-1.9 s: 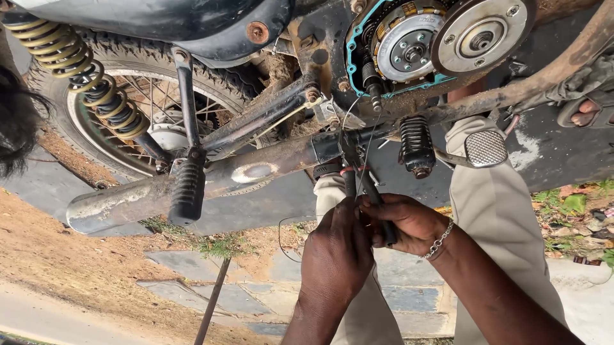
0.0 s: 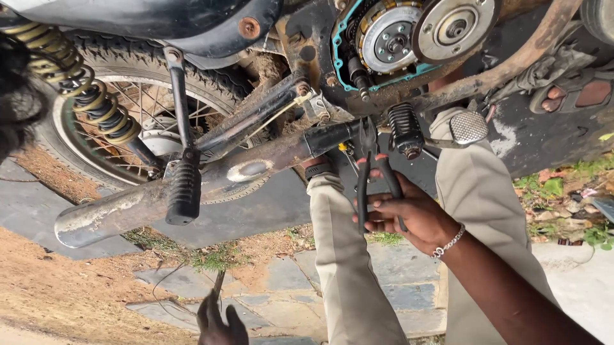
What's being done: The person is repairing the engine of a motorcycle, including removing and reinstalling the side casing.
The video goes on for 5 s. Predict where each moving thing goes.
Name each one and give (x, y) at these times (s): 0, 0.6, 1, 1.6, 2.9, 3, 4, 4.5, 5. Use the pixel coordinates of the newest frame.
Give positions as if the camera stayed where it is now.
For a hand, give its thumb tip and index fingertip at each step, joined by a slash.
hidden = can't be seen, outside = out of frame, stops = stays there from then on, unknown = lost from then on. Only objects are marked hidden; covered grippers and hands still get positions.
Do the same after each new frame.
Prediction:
black-handled pliers with red collars: (372, 165) (379, 105) (384, 99) (381, 91) (391, 84) (391, 84) (399, 85) (398, 77) (395, 84)
left hand: (231, 302)/(212, 289) (362, 132)/(352, 128) (378, 118)/(368, 115) (406, 101)/(374, 107) (411, 98)/(385, 98) (419, 98)/(398, 92) (409, 97)/(399, 99) (412, 85)/(392, 91) (408, 91)/(390, 96)
right hand: (377, 205)/(367, 171) (367, 146)/(365, 120) (369, 138)/(367, 121) (361, 132)/(355, 139) (367, 128)/(371, 134) (369, 129)/(363, 134) (386, 146)/(386, 136) (384, 145)/(390, 145) (376, 151)/(377, 141)

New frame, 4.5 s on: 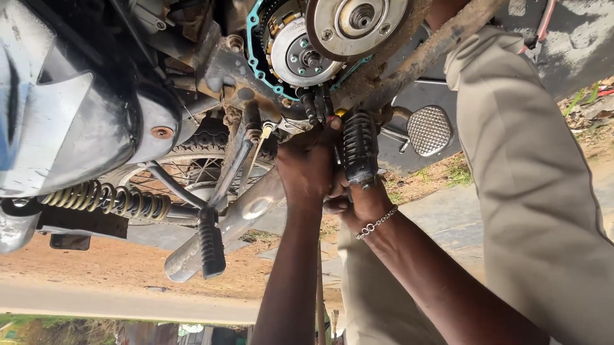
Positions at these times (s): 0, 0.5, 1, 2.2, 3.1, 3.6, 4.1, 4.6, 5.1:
black-handled pliers with red collars: (326, 111) (325, 120) (321, 120) (349, 211) (377, 204) (278, 261) outside (126, 342) (135, 285)
left hand: (335, 124)/(326, 127) (335, 131)/(326, 132) (335, 126)/(321, 127) (303, 205)/(310, 193) (340, 241)/(348, 236) (221, 295)/(222, 283) (169, 281)/(156, 270) (151, 88)/(149, 64) (155, 71)/(154, 66)
right hand: (334, 186)/(343, 182) (325, 197)/(326, 184) (336, 187)/(343, 186) (341, 246)/(345, 220) (423, 267)/(411, 221) unknown

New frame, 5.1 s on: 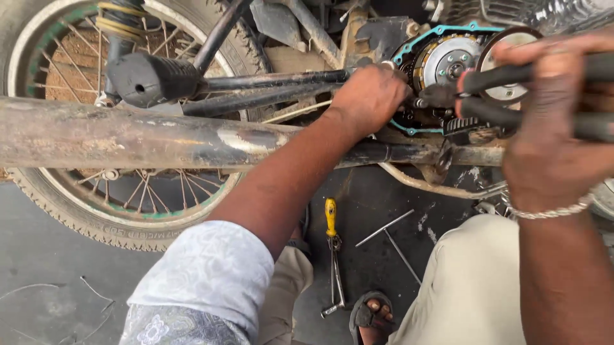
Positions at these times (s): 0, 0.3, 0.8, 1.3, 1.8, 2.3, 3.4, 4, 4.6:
black-handled pliers with red collars: (485, 94) (505, 86) (563, 204) (591, 260) (560, 274) (512, 289) hidden (505, 222) (450, 207)
left hand: (402, 95)/(391, 94) (397, 93)/(390, 92) (390, 91)/(392, 91) (400, 118)/(387, 95) (415, 106)/(421, 78) (436, 106)/(425, 82) (385, 130)/(381, 125) (462, 284)/(463, 290) (448, 275)/(451, 277)
right hand: (561, 58)/(528, 60) (527, 71)/(524, 64) unknown

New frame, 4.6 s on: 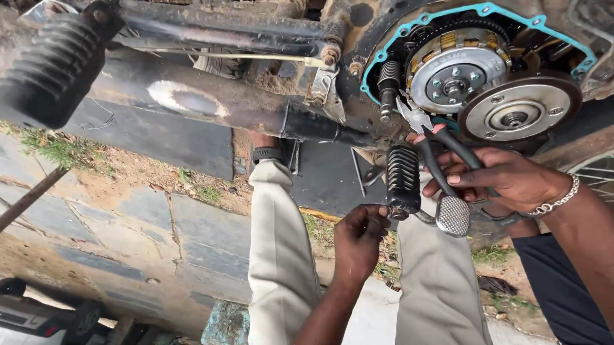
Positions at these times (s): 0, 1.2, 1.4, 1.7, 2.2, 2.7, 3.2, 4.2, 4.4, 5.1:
black-handled pliers with red collars: (434, 142) (428, 147) (430, 140) (432, 139) (431, 140) (481, 190) (396, 275) (460, 134) (441, 127) (429, 122)
left hand: (379, 213)/(384, 212) (450, 170)/(417, 146) (446, 164)/(421, 141) (454, 151)/(435, 146) (447, 153)/(423, 144) (387, 195)/(384, 193) (399, 217)/(397, 234) (480, 165)/(433, 170) (465, 163)/(435, 157) (463, 159)/(424, 161)
right hand: (453, 179)/(431, 171) (452, 182)/(443, 182) (456, 177)/(446, 173) (454, 180)/(446, 178) (447, 181)/(445, 181) (506, 237)/(500, 218) outside/(372, 337) (413, 165)/(402, 159) (398, 152)/(399, 136) (385, 139)/(377, 121)

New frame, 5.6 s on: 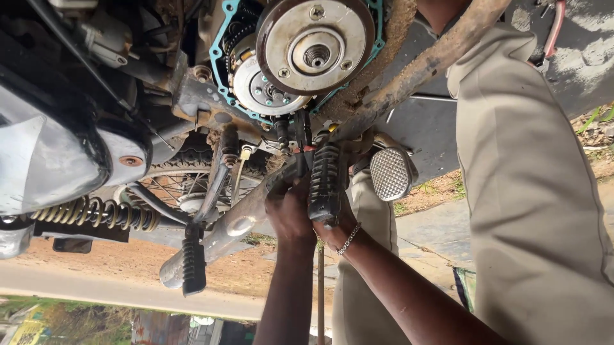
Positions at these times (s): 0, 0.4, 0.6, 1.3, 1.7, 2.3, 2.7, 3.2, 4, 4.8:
black-handled pliers with red collars: (303, 149) (308, 147) (304, 149) (308, 153) (303, 152) (305, 147) (306, 142) (306, 137) (314, 222) (526, 244)
left hand: (309, 176)/(310, 175) (305, 179)/(298, 190) (304, 174)/(293, 186) (315, 171)/(300, 191) (307, 171)/(294, 189) (301, 166)/(295, 177) (310, 157)/(300, 171) (311, 152)/(302, 169) (282, 235)/(288, 229) (427, 113)/(410, 121)
right hand: (310, 186)/(309, 171) (299, 182)/(301, 165) (305, 188)/(305, 173) (299, 204)/(302, 159) (294, 205)/(300, 166) (292, 197)/(293, 175) (306, 164)/(298, 152) (306, 161)/(300, 149) (320, 261)/(330, 266) (515, 263)/(514, 264)

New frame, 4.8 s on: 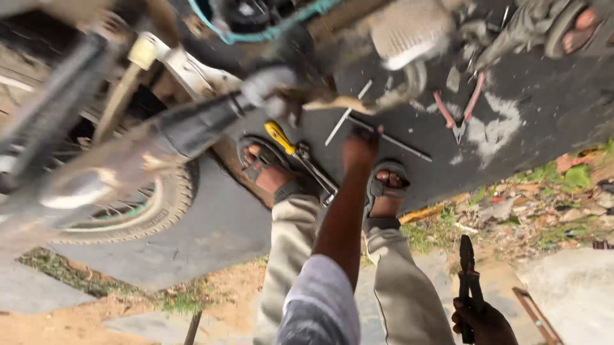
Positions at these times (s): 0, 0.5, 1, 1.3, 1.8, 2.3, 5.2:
black-handled pliers with red collars: (468, 278) (496, 268) (554, 247) (488, 142) outside outside outside
metal T-handle socket wrench: (382, 136) (386, 149) (132, 296) (157, 178) (166, 154) (166, 157) (171, 150)
left hand: (378, 127)/(360, 137) (385, 131)/(381, 136) outside/(123, 322) (134, 196)/(134, 166) (145, 176)/(148, 155) (143, 177)/(147, 156) (151, 173)/(158, 158)

